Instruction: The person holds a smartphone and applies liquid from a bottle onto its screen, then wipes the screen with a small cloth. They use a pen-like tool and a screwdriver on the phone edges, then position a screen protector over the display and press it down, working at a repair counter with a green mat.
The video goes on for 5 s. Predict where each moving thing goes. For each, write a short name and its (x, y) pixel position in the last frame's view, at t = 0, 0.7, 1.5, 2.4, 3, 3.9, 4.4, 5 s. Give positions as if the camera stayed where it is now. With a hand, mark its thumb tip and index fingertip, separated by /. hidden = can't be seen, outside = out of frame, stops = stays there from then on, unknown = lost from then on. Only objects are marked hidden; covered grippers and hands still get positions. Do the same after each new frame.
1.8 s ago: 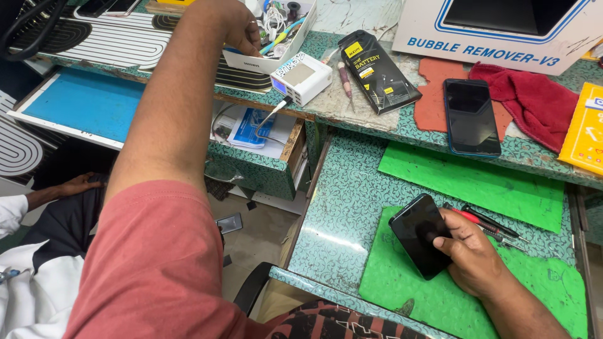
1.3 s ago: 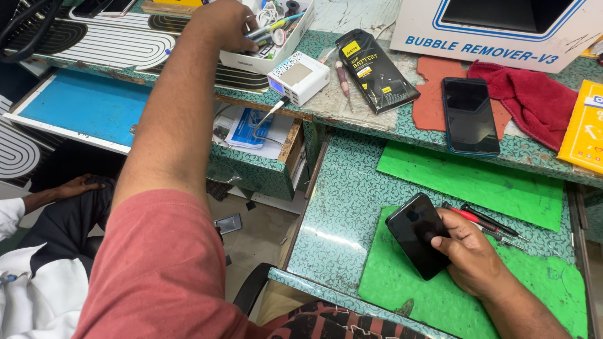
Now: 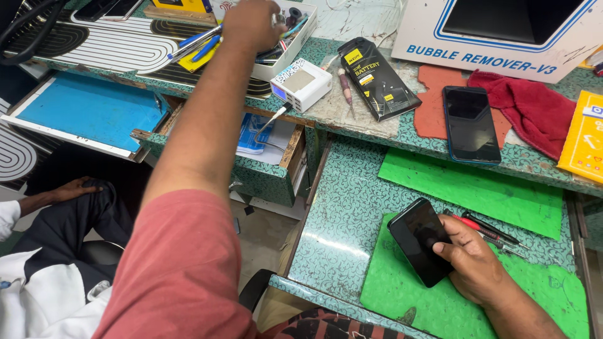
black smartphone: (421, 242) (421, 242) (420, 241) (420, 241) (421, 238) (402, 241) (393, 250) (427, 216)
left hand: (293, 26)/(283, 5) (274, 32)/(266, 5) (258, 20)/(246, 4) (288, 57)/(295, 41) (298, 13)/(291, 0) (427, 199)/(467, 196) (459, 224)/(490, 225) (442, 231)/(464, 202)
right hand: (436, 249)/(421, 225) (436, 249)/(421, 225) (436, 248)/(420, 227) (435, 248)/(420, 226) (434, 246)/(419, 224) (413, 261)/(406, 243) (406, 268)/(407, 262) (430, 240)/(427, 209)

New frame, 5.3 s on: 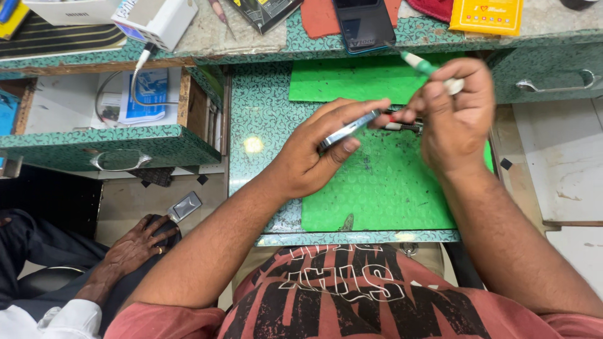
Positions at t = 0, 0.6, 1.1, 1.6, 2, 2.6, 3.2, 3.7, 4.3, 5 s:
black smartphone: (350, 131) (356, 163) (353, 162) (355, 161) (355, 162) (356, 160) (357, 156) (356, 150) (361, 155) (360, 150)
green and white screwdriver: (424, 67) (468, 68) (442, 108) (434, 111) (431, 114) (423, 119) (414, 118) (414, 95) (430, 98) (426, 103)
left hand: (363, 144)/(379, 105) (363, 180)/(389, 150) (353, 178)/(379, 145) (356, 179)/(382, 154) (358, 178)/(382, 156) (358, 173)/(377, 147) (364, 168)/(385, 145) (364, 160)/(387, 136) (375, 167)/(391, 149) (369, 158)/(392, 139)
right hand: (434, 86)/(436, 82) (508, 67)/(484, 65) (441, 126)/(440, 100) (423, 131)/(428, 106) (419, 132)/(429, 104) (401, 141)/(417, 79) (388, 132)/(426, 85) (390, 111)/(432, 52) (397, 106)/(455, 32) (415, 104)/(490, 24)

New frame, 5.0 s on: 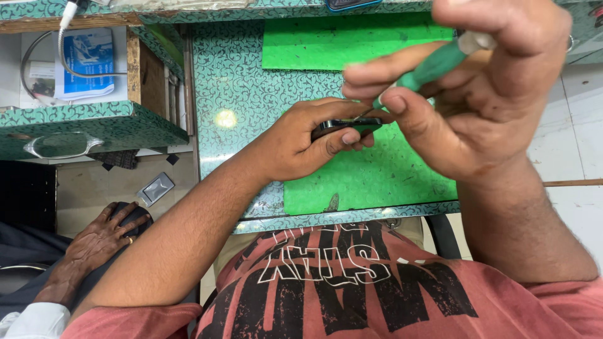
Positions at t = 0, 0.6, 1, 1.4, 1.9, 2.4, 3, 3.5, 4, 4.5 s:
green and white screwdriver: (424, 73) (421, 59) (414, 54) (411, 51) (412, 72) (415, 61) (417, 56) (415, 46) (417, 44) (421, 58)
left hand: (358, 136)/(381, 113) (357, 134)/(379, 115) (357, 131)/(380, 115) (357, 131)/(379, 115) (353, 133)/(371, 111) (354, 127)/(367, 115) (355, 123)/(369, 113) (354, 117)/(363, 120) (355, 118)/(367, 113) (358, 124)/(368, 116)
right hand: (410, 74)/outside (407, 73)/outside (397, 75)/outside (409, 78)/(455, 9) (382, 95)/(466, 12) (386, 82)/outside (388, 77)/outside (373, 79)/outside (378, 76)/outside (381, 84)/outside

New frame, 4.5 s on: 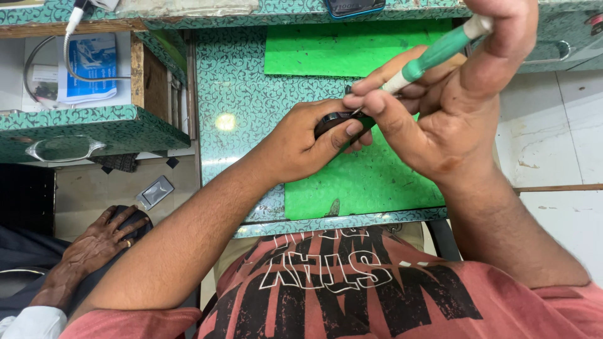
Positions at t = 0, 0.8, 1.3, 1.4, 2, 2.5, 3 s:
green and white screwdriver: (422, 64) (414, 57) (414, 53) (414, 57) (417, 52) (420, 61) (425, 58)
left hand: (360, 129)/(369, 121) (357, 118)/(367, 119) (356, 119)/(369, 114) (355, 117)/(371, 108) (357, 120)/(373, 104) (357, 121)/(374, 108) (355, 123)/(374, 110)
right hand: (382, 89)/outside (375, 81)/outside (380, 76)/outside (376, 78)/outside (378, 68)/outside (390, 81)/outside (404, 77)/(498, 5)

